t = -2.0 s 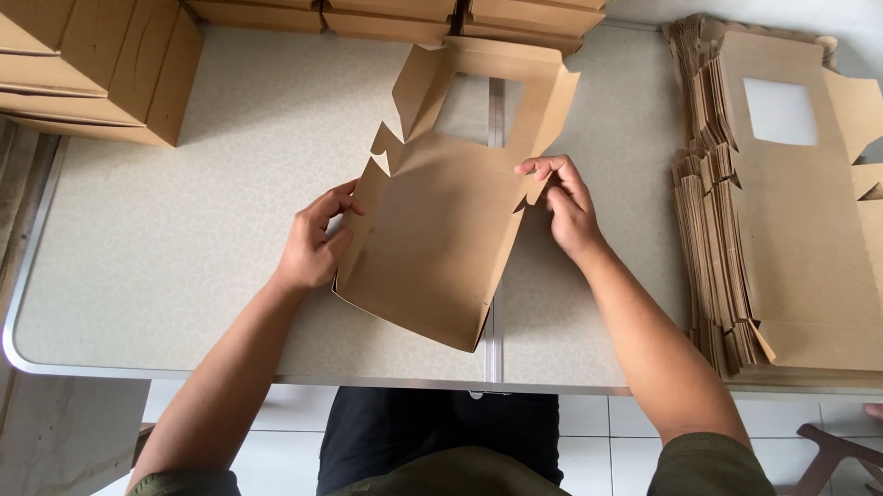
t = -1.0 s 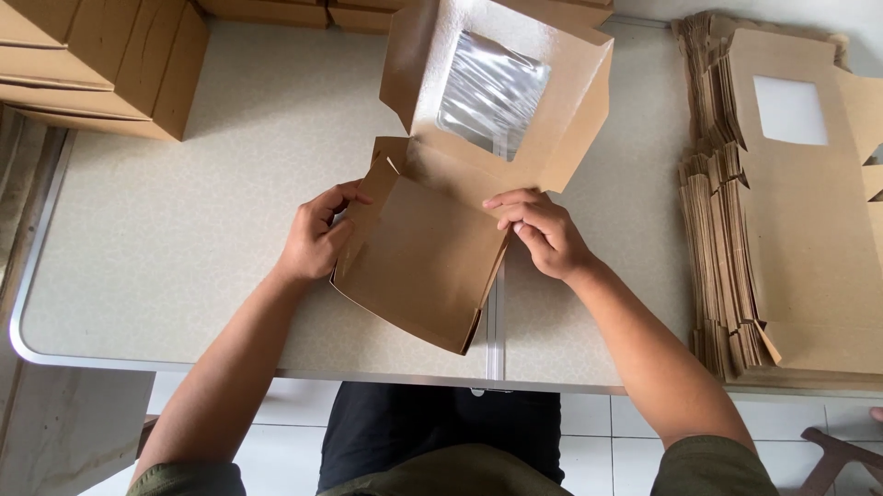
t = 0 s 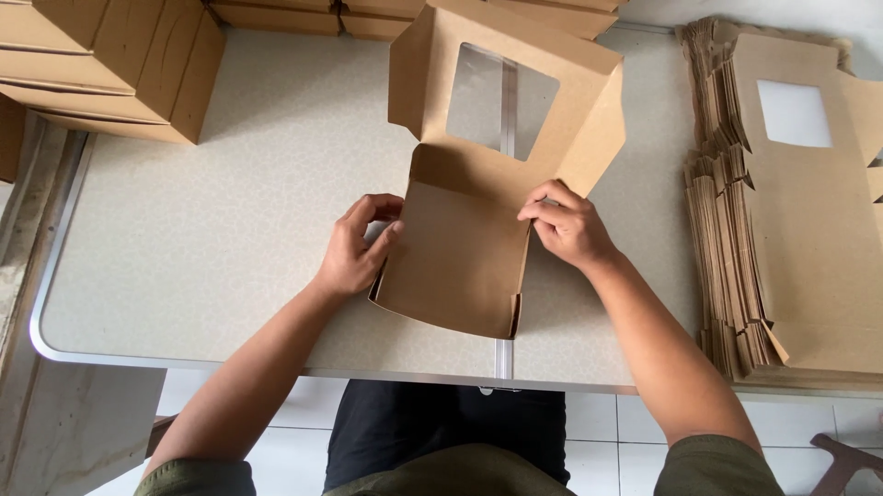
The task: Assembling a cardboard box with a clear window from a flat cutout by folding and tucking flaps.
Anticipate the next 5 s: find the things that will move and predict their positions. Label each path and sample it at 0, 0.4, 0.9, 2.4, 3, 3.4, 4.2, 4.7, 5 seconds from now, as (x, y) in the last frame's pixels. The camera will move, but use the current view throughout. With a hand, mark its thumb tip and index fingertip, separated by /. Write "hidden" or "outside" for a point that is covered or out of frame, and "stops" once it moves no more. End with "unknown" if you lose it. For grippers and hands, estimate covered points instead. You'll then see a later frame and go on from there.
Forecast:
brown cardboard box with clear window: (476, 179) (500, 172) (502, 173) (505, 188) (505, 191) (507, 198) (488, 184) (470, 181) (460, 179)
left hand: (401, 226)/(401, 203) (390, 191)/(401, 145) (420, 197)/(430, 168) (429, 223)/(440, 205) (434, 223)/(443, 208) (434, 228)/(441, 215) (419, 193)/(424, 187) (392, 178)/(413, 167) (383, 171)/(404, 161)
right hand: (543, 206)/(523, 222) (566, 180)/(554, 203) (567, 173)/(560, 197) (570, 201)/(552, 195) (571, 202)/(557, 193) (573, 210)/(557, 205) (556, 188)/(544, 180) (533, 197)/(523, 194) (523, 208)/(518, 207)

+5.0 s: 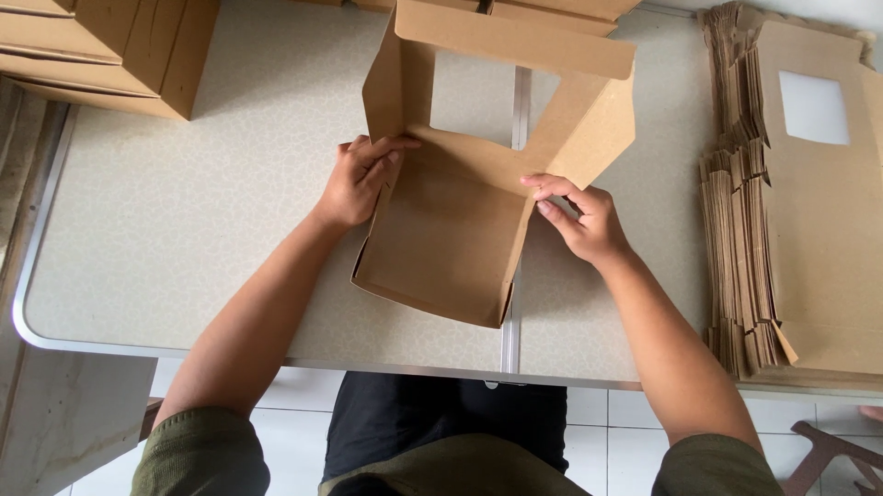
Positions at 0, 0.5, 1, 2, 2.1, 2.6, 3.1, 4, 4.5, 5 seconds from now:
brown cardboard box with clear window: (473, 168) (464, 167) (456, 168) (461, 162) (460, 162) (457, 161) (466, 163) (472, 218) (480, 212) (497, 193)
left hand: (391, 157)/(414, 147) (385, 152)/(411, 142) (384, 149)/(410, 138) (388, 149)/(402, 137) (386, 146)/(401, 135) (386, 147)/(389, 140) (395, 150)/(381, 134) (413, 174)/(386, 168) (428, 202)/(393, 131) (405, 174)/(409, 124)
right hand: (538, 201)/(533, 199) (534, 206)/(530, 210) (522, 215)/(516, 219) (525, 210)/(520, 209) (524, 215)/(517, 208) (559, 225)/(561, 222) (565, 201)/(580, 189) (534, 203)/(536, 207) (542, 218)/(577, 203) (577, 192)/(608, 164)

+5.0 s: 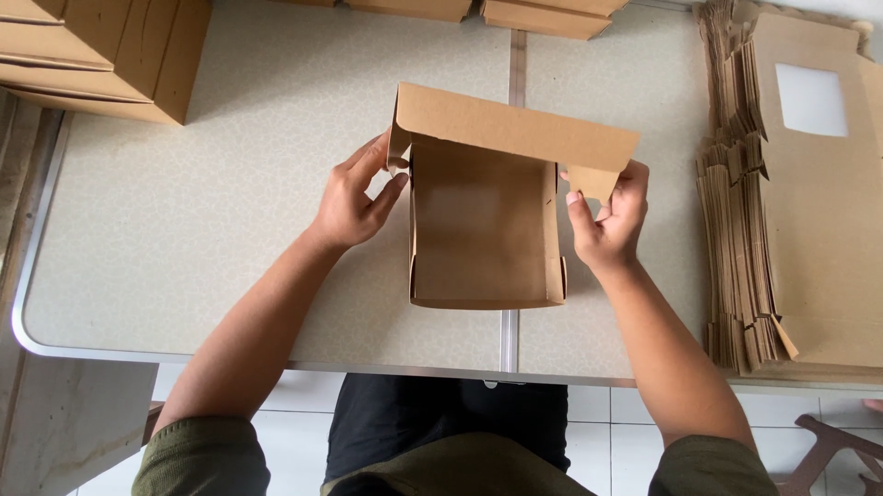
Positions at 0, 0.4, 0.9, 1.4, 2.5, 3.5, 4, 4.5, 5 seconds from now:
brown cardboard box with clear window: (493, 193) (491, 180) (492, 200) (490, 188) (503, 208) (511, 190) (483, 173) (445, 166) (443, 163)
left hand: (400, 175)/(402, 125) (410, 169)/(396, 119) (418, 179)/(401, 126) (417, 176)/(409, 132) (431, 227)/(423, 148) (438, 213)/(438, 158) (399, 181)/(408, 123) (368, 149)/(377, 105) (358, 150)/(383, 121)
right hand: (572, 190)/(603, 161) (563, 180)/(597, 147) (553, 184)/(581, 146) (589, 200)/(622, 148) (575, 194)/(578, 167) (589, 163)/(575, 151) (563, 199)/(572, 157) (520, 217)/(532, 161) (514, 218)/(546, 157)

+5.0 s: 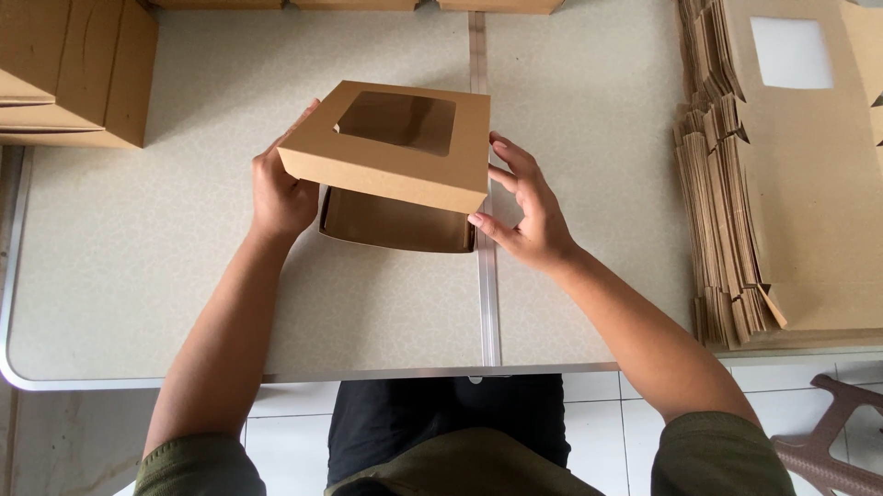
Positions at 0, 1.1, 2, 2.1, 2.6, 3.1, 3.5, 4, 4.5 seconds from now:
brown cardboard box with clear window: (396, 161) (427, 164) (469, 159) (467, 160) (463, 161) (461, 162) (464, 160) (453, 141) (407, 137)
left hand: (310, 157)/(329, 124) (345, 170)/(342, 120) (382, 187)/(387, 153) (386, 181)/(388, 148) (371, 177)/(382, 151) (416, 254)/(394, 159) (426, 266)/(394, 150) (394, 242)/(393, 145) (344, 208)/(330, 119)
right hand: (475, 212)/(499, 145) (501, 199)/(500, 142) (553, 147)/(535, 114) (553, 147)/(534, 112) (552, 151)/(533, 114) (548, 158)/(531, 122) (560, 180)/(545, 134) (539, 161)/(528, 124) (479, 204)/(485, 157)

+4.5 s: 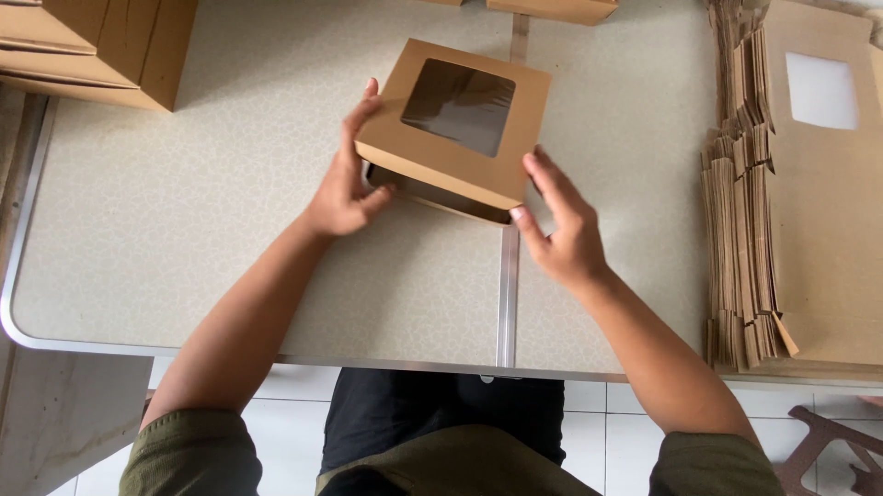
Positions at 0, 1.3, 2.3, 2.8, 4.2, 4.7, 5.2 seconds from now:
brown cardboard box with clear window: (455, 130) (463, 124) (467, 124) stops
left hand: (382, 194)/(381, 103) (409, 188)/(408, 123) (417, 196)/(420, 135) (402, 185)/(417, 118) (417, 186)/(427, 145) (416, 186)/(428, 152) (397, 192)/(415, 139)
right hand: (517, 204)/(530, 158) (512, 205)/(525, 148) (511, 210)/(525, 145) (510, 204)/(529, 141) (514, 199)/(510, 155) (519, 194)/(500, 166) (515, 204)/(507, 166)

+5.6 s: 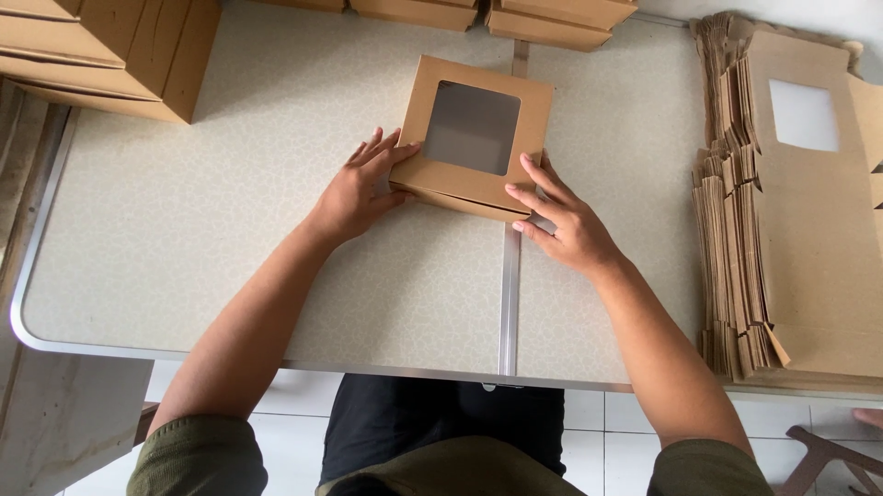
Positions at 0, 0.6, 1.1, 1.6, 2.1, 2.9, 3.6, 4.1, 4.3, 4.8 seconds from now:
brown cardboard box with clear window: (472, 136) (459, 136) (475, 154) (478, 174) (471, 174) (393, 150) (203, 214) (89, 205) (67, 197) (60, 203)
left hand: (407, 198)/(417, 147) (379, 157)/(366, 109) (387, 180)/(377, 114) (399, 206)/(405, 145) (390, 205)/(401, 149) (387, 176)/(398, 184) (431, 196)/(434, 189) (433, 208)/(428, 199) (430, 207)/(433, 192) (426, 211)/(427, 197)
right hand: (514, 222)/(505, 190) (506, 232)/(501, 203) (525, 225)/(566, 153) (527, 221)/(571, 159) (519, 231)/(571, 155) (462, 183)/(498, 109) (312, 213)/(239, 206) (209, 243)/(133, 227) (184, 226)/(103, 217) (172, 224)/(93, 221)

